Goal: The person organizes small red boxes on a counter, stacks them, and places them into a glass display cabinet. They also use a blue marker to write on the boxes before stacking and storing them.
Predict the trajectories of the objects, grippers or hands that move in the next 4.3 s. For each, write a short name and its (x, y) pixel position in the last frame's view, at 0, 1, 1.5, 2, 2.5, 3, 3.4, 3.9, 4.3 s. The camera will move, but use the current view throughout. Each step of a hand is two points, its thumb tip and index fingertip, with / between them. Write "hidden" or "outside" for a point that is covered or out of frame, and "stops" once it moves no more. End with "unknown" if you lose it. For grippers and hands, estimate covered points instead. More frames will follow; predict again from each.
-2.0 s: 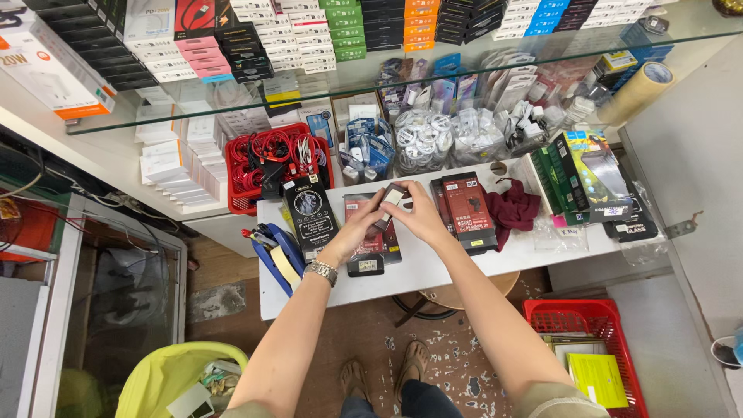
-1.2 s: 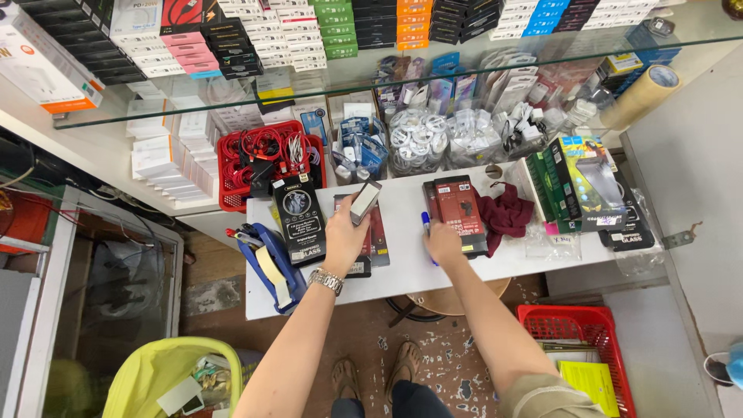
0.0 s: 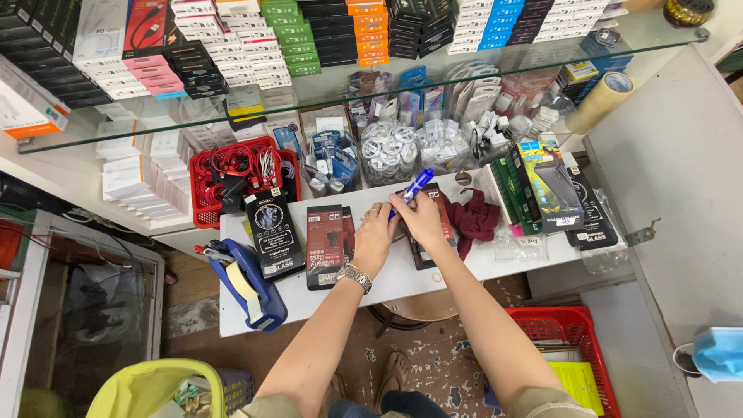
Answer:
blue marker: (411, 193) (424, 198) (417, 196) (413, 201) (412, 200) (411, 200) (417, 198) (418, 197) (426, 198)
blue marker cap: (394, 212) (366, 214) (361, 215) stops
left hand: (398, 218)/(390, 208) (385, 222)/(372, 214) stops

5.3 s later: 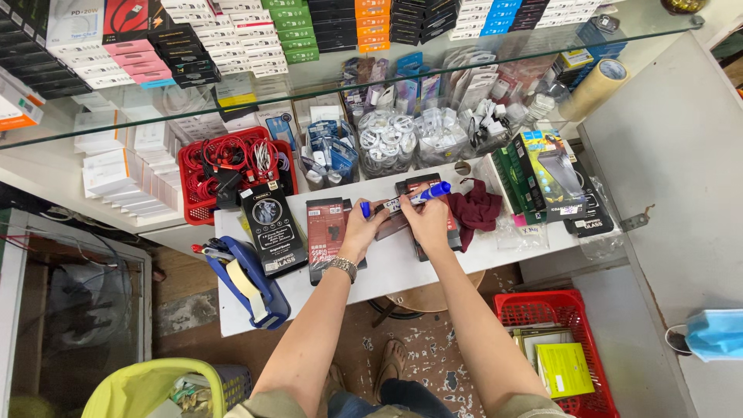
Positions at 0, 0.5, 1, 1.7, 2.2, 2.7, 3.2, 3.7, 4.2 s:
blue marker: (424, 195) (432, 193) (429, 193) (434, 191) (439, 189) (462, 189) (444, 212) (423, 194) (418, 194)
blue marker cap: (366, 210) (364, 209) (364, 210) (364, 210) (364, 210) (365, 210) (369, 236) (384, 224) (391, 209)
left hand: (388, 211)/(374, 211) (386, 210)/(373, 211) (386, 210)/(373, 211) (387, 210)/(373, 211) (386, 210)/(374, 211) (386, 212)/(374, 211) (378, 235)/(382, 234) (387, 230)/(387, 220) (387, 217)/(389, 202)
right hand: (401, 197)/(409, 201) (406, 195)/(413, 199) (406, 194)/(415, 197) (410, 192)/(419, 195) (412, 192)/(421, 196) (433, 182)/(435, 184) (425, 206)/(425, 202) (400, 203)/(403, 202) (408, 196)/(406, 199)

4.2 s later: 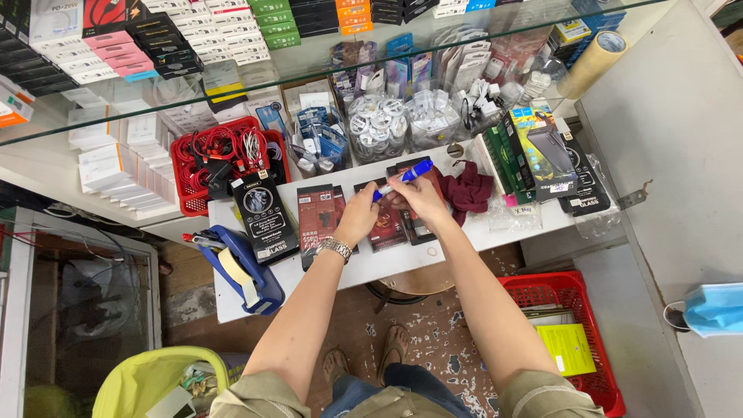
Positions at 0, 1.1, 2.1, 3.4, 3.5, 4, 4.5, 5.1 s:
dark red box with white label: (382, 218) (378, 207) (347, 178) (372, 193) (373, 197) (379, 190) (386, 177) (333, 210)
blue marker: (404, 179) (394, 202) (387, 220) (377, 222) stops
blue marker cap: (377, 195) (390, 226) (393, 237) (383, 240) stops
stack of red screen protector boxes: (320, 223) (320, 223) (320, 223) (320, 223) (317, 227) (311, 193) (318, 209) (337, 236)
left hand: (374, 203)/(376, 188) (379, 210)/(370, 208) (330, 186)/(330, 168) (312, 239)/(298, 245) (316, 241)/(294, 244) (309, 202)/(316, 206) (320, 221)/(314, 219) (311, 212)/(304, 217)
right hand: (394, 181)/(393, 184) (388, 195)/(395, 206) (378, 208)/(384, 193) (389, 191)/(385, 194) (389, 195)/(384, 197) (395, 188)/(389, 191) (399, 177)/(393, 179) (343, 207)/(346, 202)

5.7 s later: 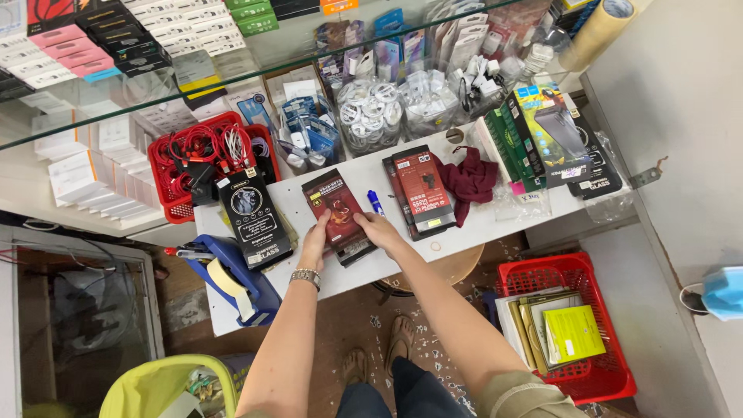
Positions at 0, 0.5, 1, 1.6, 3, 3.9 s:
dark red box with white label: (336, 209) (348, 209) (352, 206) (377, 179) outside outside
stack of red screen protector boxes: (349, 242) (367, 241) (373, 232) (404, 236) outside outside
stack of red screen protector boxes: (420, 192) (417, 192) (399, 186) (421, 166) outside outside
left hand: (327, 213)/(329, 223) (342, 209)/(350, 214) (341, 200)/(354, 206) (382, 181)/(389, 185) outside outside
right hand: (357, 215)/(359, 220) (420, 203)/(446, 196) (401, 210)/(429, 186) (424, 163)/(415, 171) outside outside

